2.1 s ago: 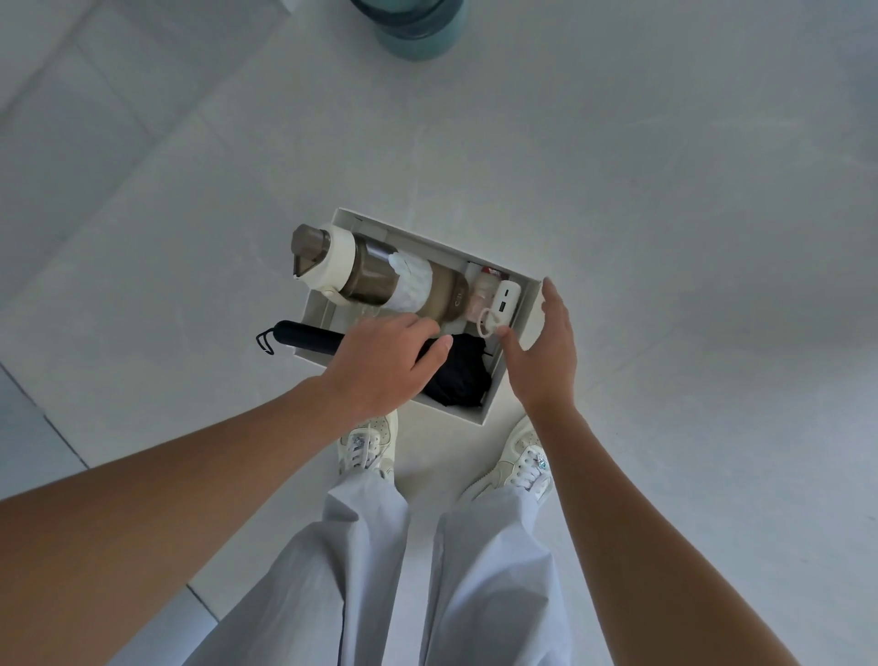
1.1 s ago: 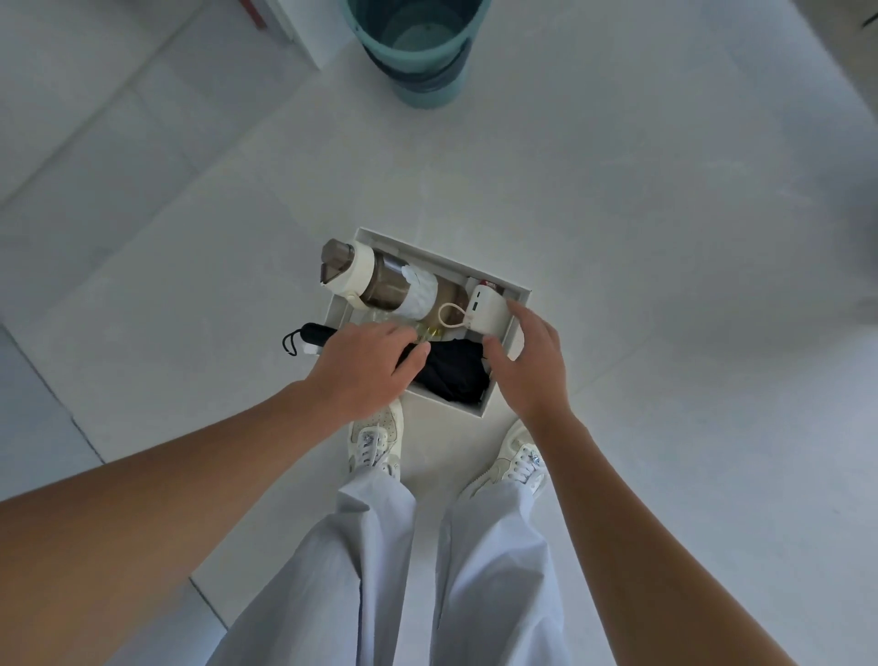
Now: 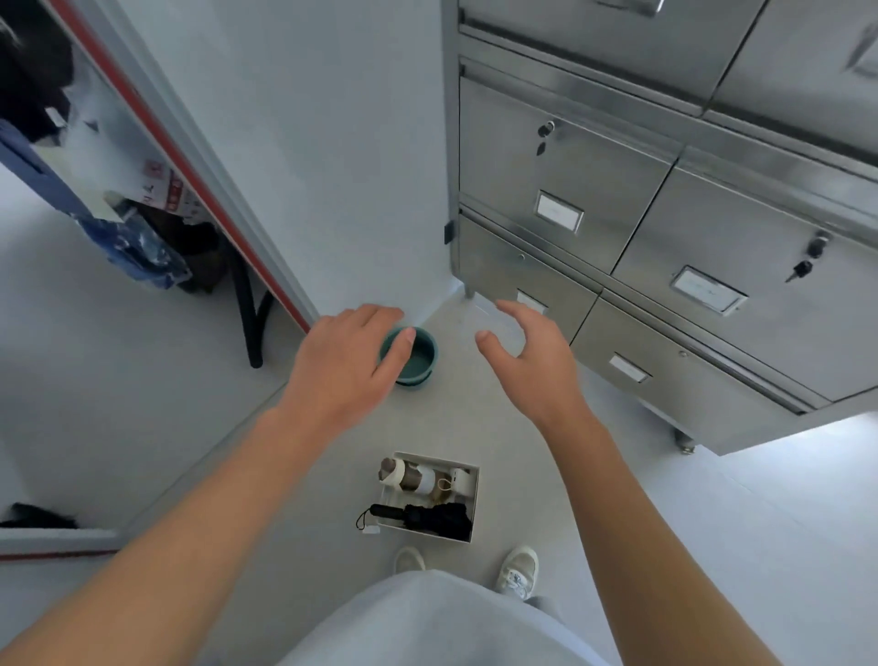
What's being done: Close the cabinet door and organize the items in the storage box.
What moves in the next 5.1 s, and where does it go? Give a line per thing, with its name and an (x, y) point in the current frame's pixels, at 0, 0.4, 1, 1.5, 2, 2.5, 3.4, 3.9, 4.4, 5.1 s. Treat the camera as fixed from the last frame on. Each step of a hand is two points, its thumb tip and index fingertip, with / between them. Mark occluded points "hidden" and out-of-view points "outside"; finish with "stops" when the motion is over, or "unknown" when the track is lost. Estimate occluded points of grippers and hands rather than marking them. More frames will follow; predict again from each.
left hand: (406, 330)/(398, 319) (499, 271)/(488, 260) unknown
right hand: (484, 330)/(499, 301) (577, 286)/(604, 245) unknown

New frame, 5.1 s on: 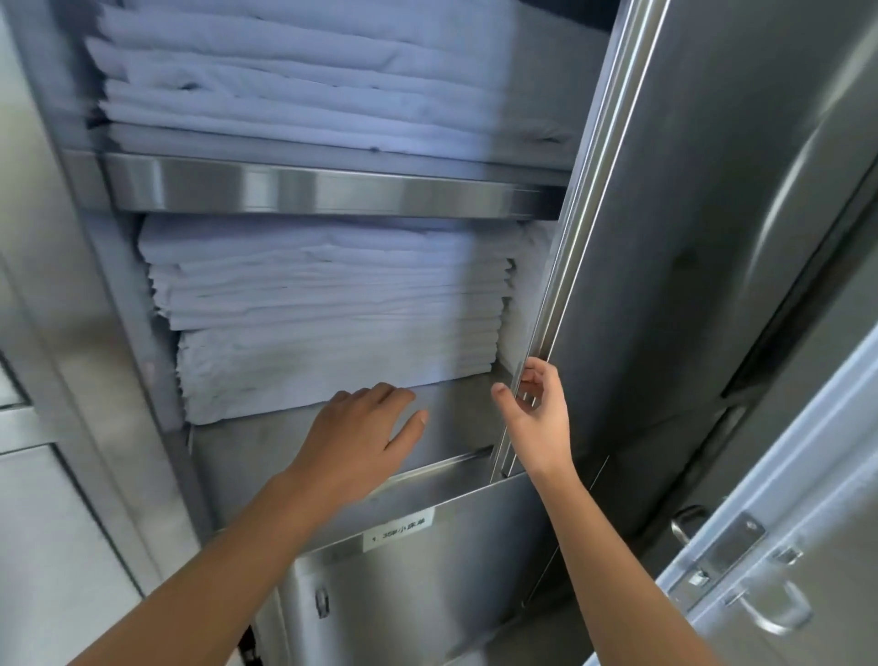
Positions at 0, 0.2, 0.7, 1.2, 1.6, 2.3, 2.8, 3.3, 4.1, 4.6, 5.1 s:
steel sliding cabinet door with keys: (707, 220) (670, 212) (571, 207) (464, 189) (422, 191) (415, 202) (398, 384) stops
steel sliding cabinet door with keyless lock: (425, 597) (425, 597) (425, 597) (425, 597) (425, 597) (425, 597) (425, 597) (425, 597) (437, 579) (474, 557) (512, 541)
left hand: (418, 414)/(410, 401) (386, 425)/(378, 411) (258, 500)/(237, 494) (89, 591)/(64, 570) (31, 616)/(14, 579) (45, 593)/(27, 567) outside outside outside outside outside
right hand: (497, 386)/(520, 361) (459, 398)/(480, 373) (366, 428)/(386, 387) (257, 464)/(284, 405) (173, 495)/(210, 415) (139, 536)/(164, 452) outside/(214, 596) outside/(236, 657) (255, 650)/(277, 592) (331, 616)/(343, 565) (388, 583)/(399, 541)

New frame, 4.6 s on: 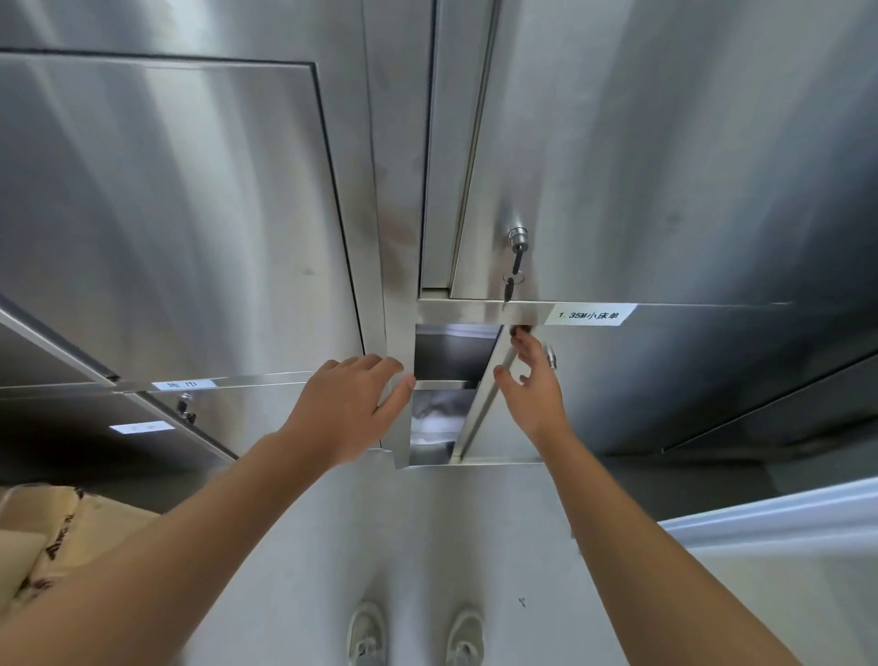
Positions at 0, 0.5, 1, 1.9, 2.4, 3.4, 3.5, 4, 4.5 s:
steel sliding cabinet door with keyless lock: (617, 389) (675, 385) (714, 378) (573, 367) (481, 376) hidden hidden hidden hidden
left hand: (406, 379)/(401, 376) (429, 379)/(424, 374) (456, 378)/(446, 377) (366, 375)/(360, 377) (324, 387)/(322, 387) unknown
right hand: (499, 369)/(515, 333) (555, 364)/(574, 332) (561, 369)/(582, 341) (435, 372)/(462, 337) (386, 383)/(408, 337) outside unknown

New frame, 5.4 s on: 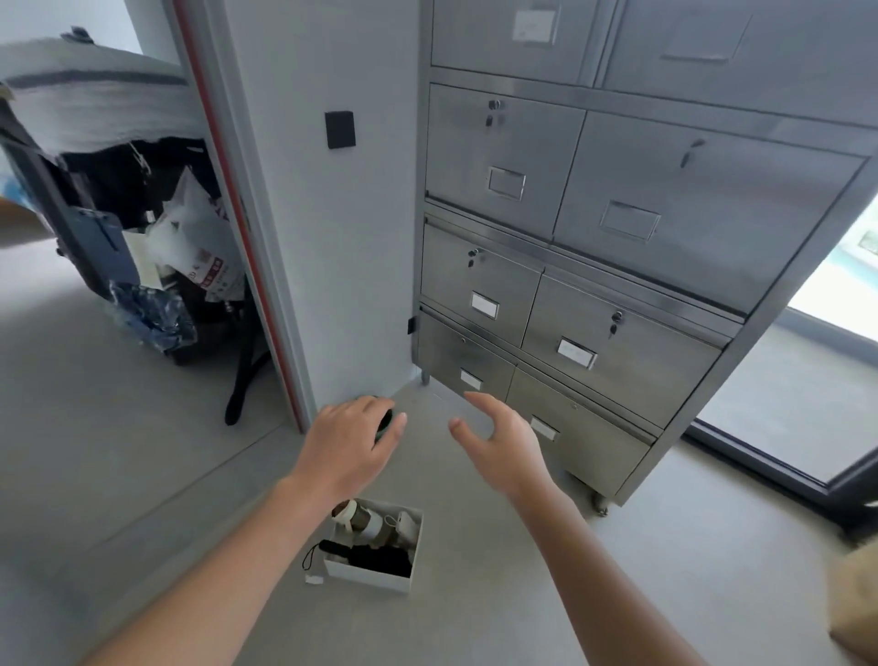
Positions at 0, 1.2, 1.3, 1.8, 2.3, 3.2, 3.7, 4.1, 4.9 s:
white storage box with contents: (373, 545) (373, 545) (373, 545) (373, 545) (373, 545) (379, 552) (380, 551) (377, 551) (408, 479)
white power bank: (407, 527) (407, 527) (407, 527) (407, 527) (407, 527) (406, 526) (406, 524) (407, 522) (450, 456)
left hand: (400, 414)/(392, 411) (355, 375)/(348, 381) (354, 383)/(347, 390) (344, 450)/(338, 458) (335, 514)/(327, 522) (341, 528)/(336, 534) (340, 527)/(338, 531) (335, 526)/(338, 521) (364, 435)/(368, 430)
right hand: (453, 418)/(466, 391) (397, 377)/(404, 374) (396, 381)/(402, 379) (376, 441)/(385, 442) (391, 522)/(404, 519) (411, 548)/(409, 551) (414, 546)/(418, 546) (416, 545)/(412, 545) (456, 489)/(446, 489)

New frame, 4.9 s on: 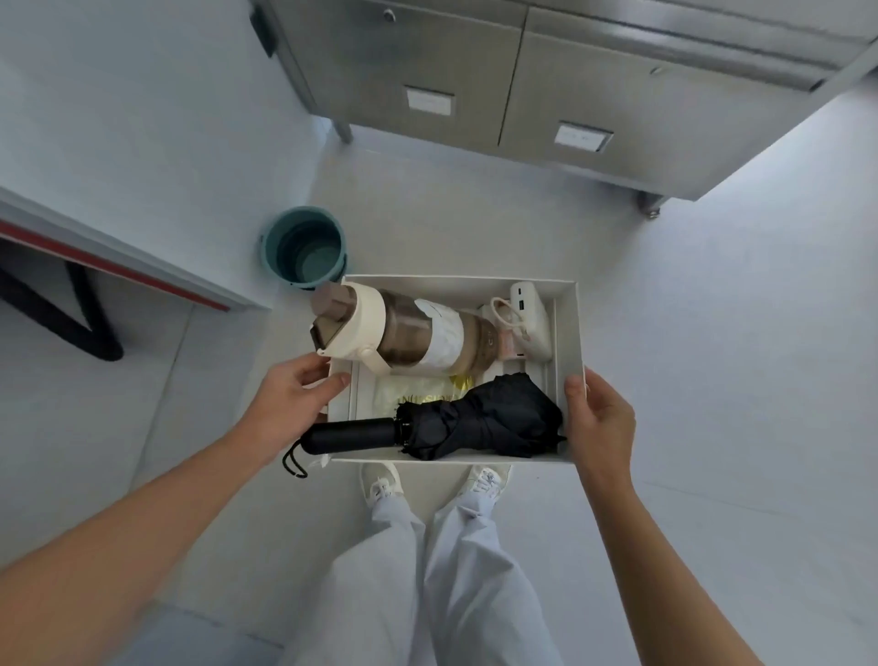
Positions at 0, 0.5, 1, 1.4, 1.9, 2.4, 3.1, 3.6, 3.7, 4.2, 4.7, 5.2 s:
white storage box with contents: (456, 369) (556, 406) (477, 294) (565, 306) (817, 480) outside outside outside outside outside outside outside
white power bank: (531, 321) (752, 332) (707, 234) (732, 278) outside outside outside outside outside outside outside outside
left hand: (347, 371)/(349, 359) (312, 362)/(300, 355) (174, 207)/(183, 216) (327, 181)/(341, 167) (610, 375)/(644, 333) outside outside outside outside outside outside outside
right hand: (573, 378)/(556, 386) (820, 470)/(769, 485) (813, 419)/(736, 430) (851, 471)/(769, 476) outside outside outside outside outside outside outside outside

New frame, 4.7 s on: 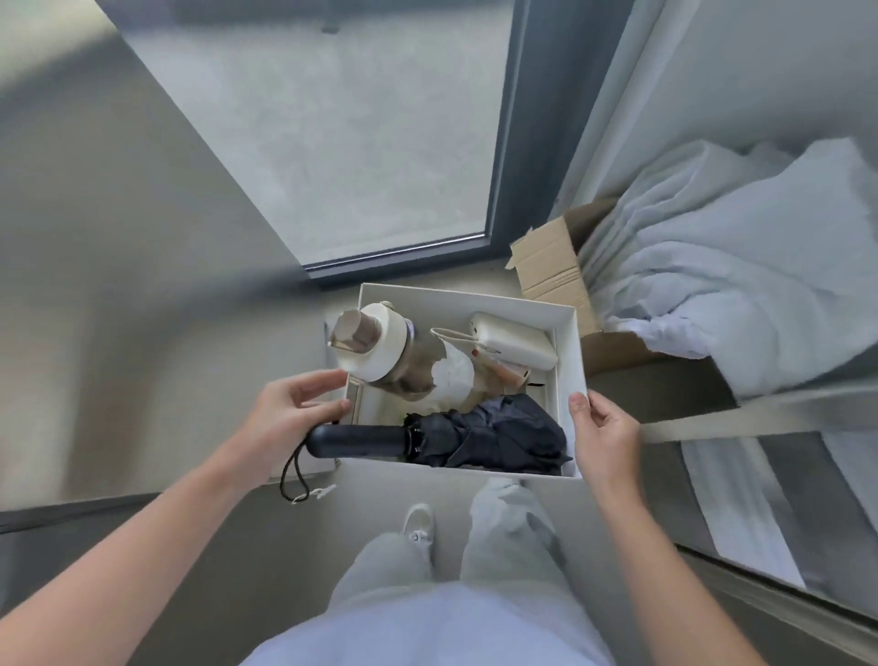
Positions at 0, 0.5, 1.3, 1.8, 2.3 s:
white storage box with contents: (464, 380) (439, 333) (445, 370) stops
white power bank: (514, 342) (467, 305) (457, 351) stops
left hand: (352, 408)/(349, 377) (371, 358)/(370, 340) (403, 391)/(402, 378) (408, 393)/(403, 389) (408, 398)/(400, 399)
right hand: (576, 395)/(585, 423) (510, 330)/(512, 337) (486, 370)/(487, 381) (483, 384)/(482, 384) (478, 387)/(487, 387)

